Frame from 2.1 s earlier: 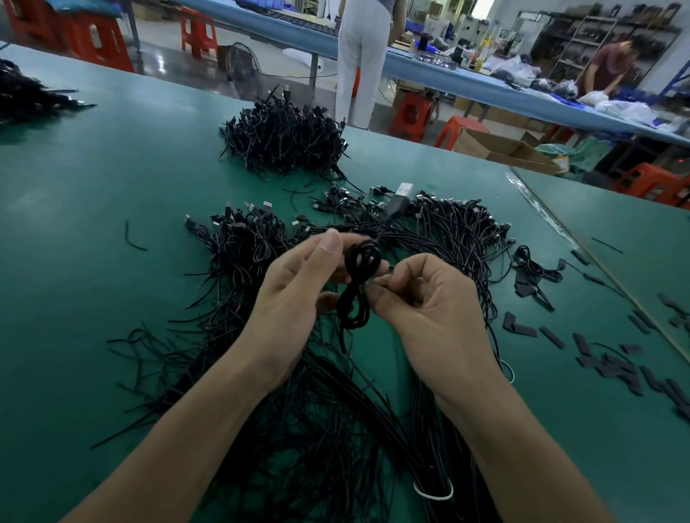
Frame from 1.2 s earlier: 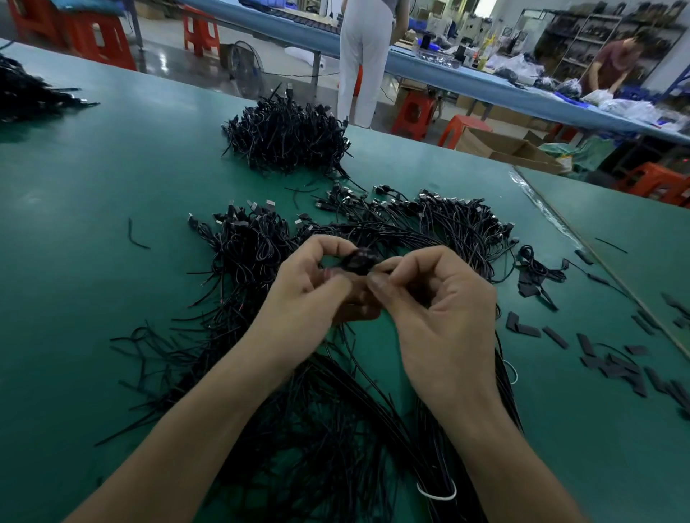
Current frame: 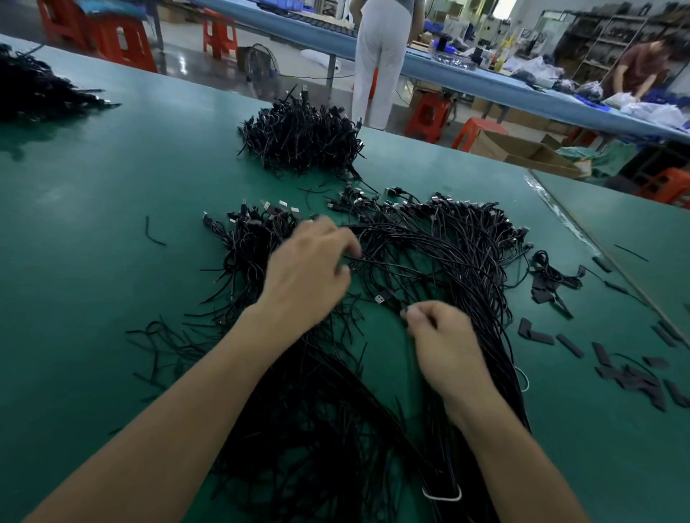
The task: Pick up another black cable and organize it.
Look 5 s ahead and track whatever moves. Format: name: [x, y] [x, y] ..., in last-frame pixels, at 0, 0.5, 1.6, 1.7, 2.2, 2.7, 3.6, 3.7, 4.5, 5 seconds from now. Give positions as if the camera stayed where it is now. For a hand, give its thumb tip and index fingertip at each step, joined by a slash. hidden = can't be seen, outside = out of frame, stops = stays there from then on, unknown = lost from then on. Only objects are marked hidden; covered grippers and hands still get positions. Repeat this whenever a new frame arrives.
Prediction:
black USB cable: [377, 275] [403, 325] [412, 289] [416, 306] [410, 291] [403, 310] [405, 307] [384, 303] [387, 323] [354, 291]
left hand: [345, 263]/[356, 240] [368, 247]/[354, 285] [398, 273]/[371, 288] [411, 285]/[374, 302] [403, 283]/[403, 342] [394, 248]/[401, 301] [406, 283]/[404, 349] [401, 262]/[388, 334] [404, 277]/[422, 342] [348, 223]/[395, 226]
right hand: [410, 303]/[395, 314] [467, 313]/[511, 363] [457, 315]/[445, 330] [431, 305]/[417, 323] [419, 280]/[415, 286] [407, 272]/[398, 304] [416, 271]/[424, 288] [419, 266]/[415, 289] [406, 276]/[411, 298] [363, 318]/[388, 356]

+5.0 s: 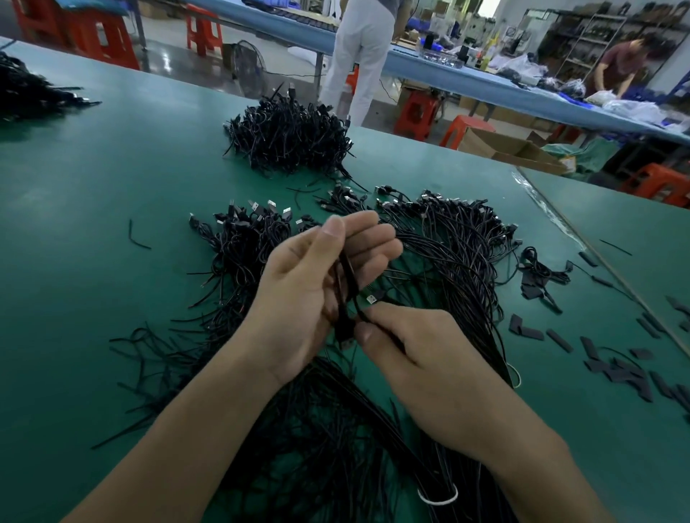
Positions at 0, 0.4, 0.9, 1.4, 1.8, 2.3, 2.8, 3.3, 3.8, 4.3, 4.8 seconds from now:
black USB cable: [346, 293] [374, 325] [385, 309] [373, 326] [364, 300] [352, 263] [347, 261] [342, 270] [359, 287] [344, 270] [331, 276]
black twist tie: hidden hidden hidden hidden hidden hidden hidden [342, 328] [330, 257] [341, 264] hidden
left hand: [339, 225]/[387, 226] [396, 272]/[404, 347] [385, 264]/[349, 324] [383, 259]/[423, 297] [360, 242]/[373, 321] [346, 230]/[330, 299] [340, 232]/[329, 304] [337, 230]/[335, 295] [359, 243]/[345, 289] [329, 229]/[380, 266] [336, 241]/[344, 301]
right hand: [356, 321]/[382, 359] [389, 291]/[399, 307] [395, 284]/[367, 273] [379, 288]/[380, 287] [365, 276]/[375, 255] [313, 372]/[321, 361] [303, 372]/[309, 371] [341, 329]/[350, 339] [363, 276]/[357, 269] [354, 287]/[350, 279] [343, 292]/[342, 295]

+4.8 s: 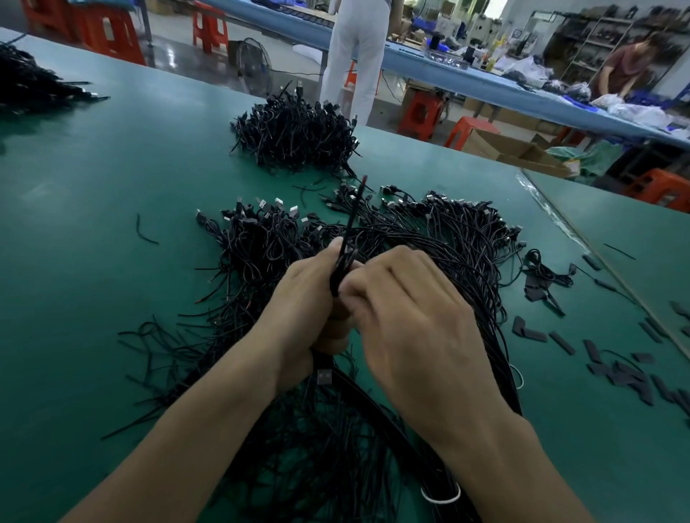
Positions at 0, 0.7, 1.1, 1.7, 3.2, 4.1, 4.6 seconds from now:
black USB cable: [341, 274] [351, 310] [368, 324] [362, 327] [367, 316] [394, 274] [383, 258]
black twist tie: hidden hidden [367, 304] hidden hidden hidden [393, 277]
left hand: [345, 240]/[353, 299] [366, 280]/[348, 312] [397, 394]/[378, 366] [371, 365]/[388, 353] [395, 333]/[397, 341] [369, 262]/[405, 261] [398, 286]/[379, 242]
right hand: [353, 290]/[352, 293] [364, 294]/[363, 299] [355, 313]/[351, 302] [356, 322]/[346, 307] [370, 307]/[354, 286] [402, 266]/[417, 259] [395, 271]/[417, 271]

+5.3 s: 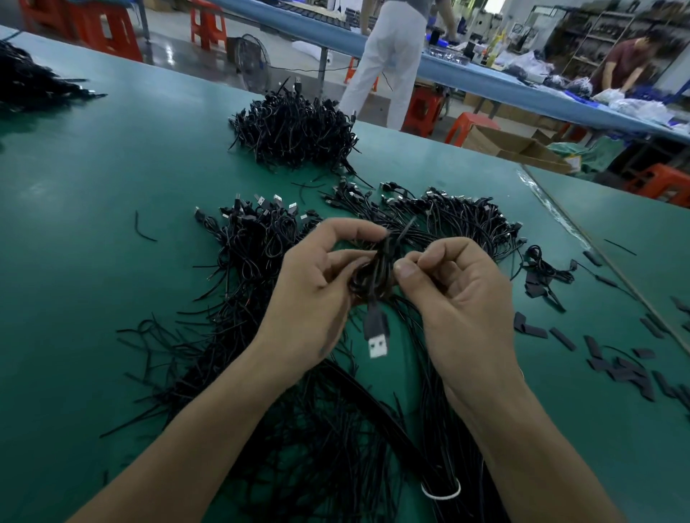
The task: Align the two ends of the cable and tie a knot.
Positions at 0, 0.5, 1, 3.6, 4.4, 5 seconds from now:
black USB cable: [376, 274] [390, 277] [382, 262] hidden hidden hidden
black USB cable: hidden hidden hidden [343, 294] [357, 256] [366, 295]
left hand: [368, 265]/[384, 241] [412, 285]/[382, 251] [390, 283]/[370, 270] [297, 235]/[325, 283] [315, 228]/[310, 251] [362, 286]/[329, 332]
right hand: [395, 266]/[417, 265] [396, 264]/[432, 272] [388, 271]/[422, 273] [389, 273]/[431, 313] [423, 253]/[431, 301] [378, 292]/[416, 240]

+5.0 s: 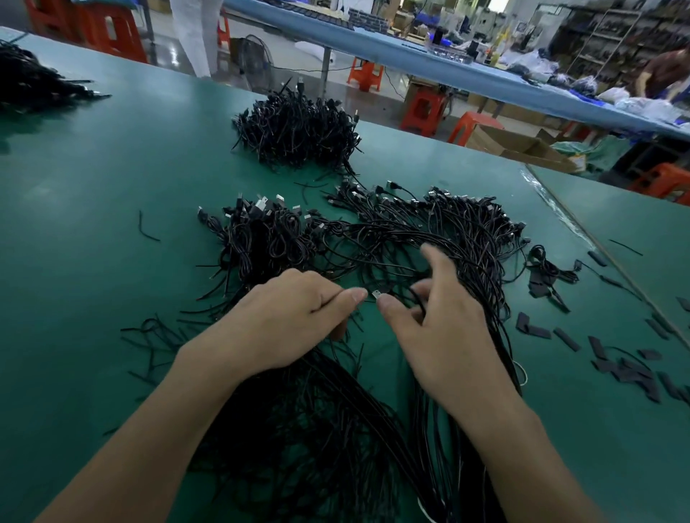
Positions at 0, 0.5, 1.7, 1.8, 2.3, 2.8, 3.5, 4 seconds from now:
black USB cable: [369, 294] [381, 270] [374, 298] [348, 278] [370, 329] [331, 299] [364, 334] [328, 357]
left hand: [365, 286]/[332, 332] [353, 255]/[323, 318] [393, 239]/[372, 322] [368, 220]/[371, 286] [386, 261]/[397, 325] [373, 235]/[354, 318] [389, 260]/[398, 340] [399, 279]/[339, 350]
right hand: [381, 292]/[419, 239] [413, 249]/[412, 294] [401, 250]/[401, 297] [382, 264]/[385, 314] [372, 307]/[375, 336] [407, 247]/[394, 296] [366, 312]/[376, 323] [382, 306]/[403, 309]

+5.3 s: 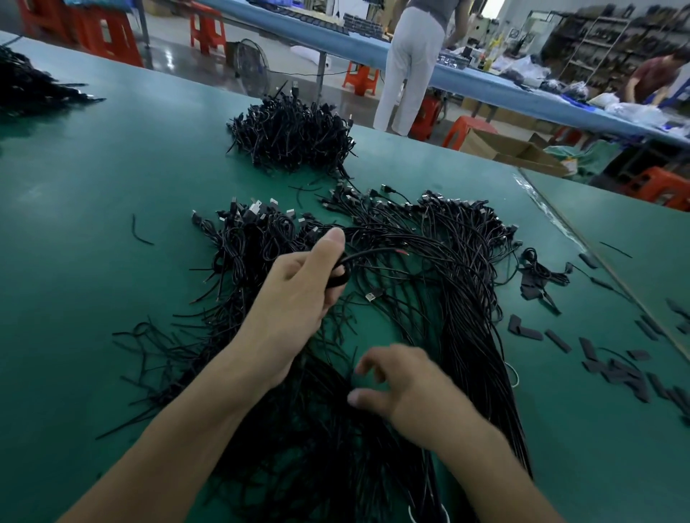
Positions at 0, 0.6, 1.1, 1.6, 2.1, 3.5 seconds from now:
left hand: [339, 226]/[324, 295] [327, 221]/[321, 296] [329, 221]/[322, 298] [333, 223]/[327, 301] [332, 225]/[326, 300] [346, 227]/[336, 309]
right hand: [344, 393]/[353, 368] [306, 426]/[309, 398] [342, 408]/[326, 402] [343, 425]/[333, 407] [346, 406]/[335, 404] [349, 334]/[339, 336]

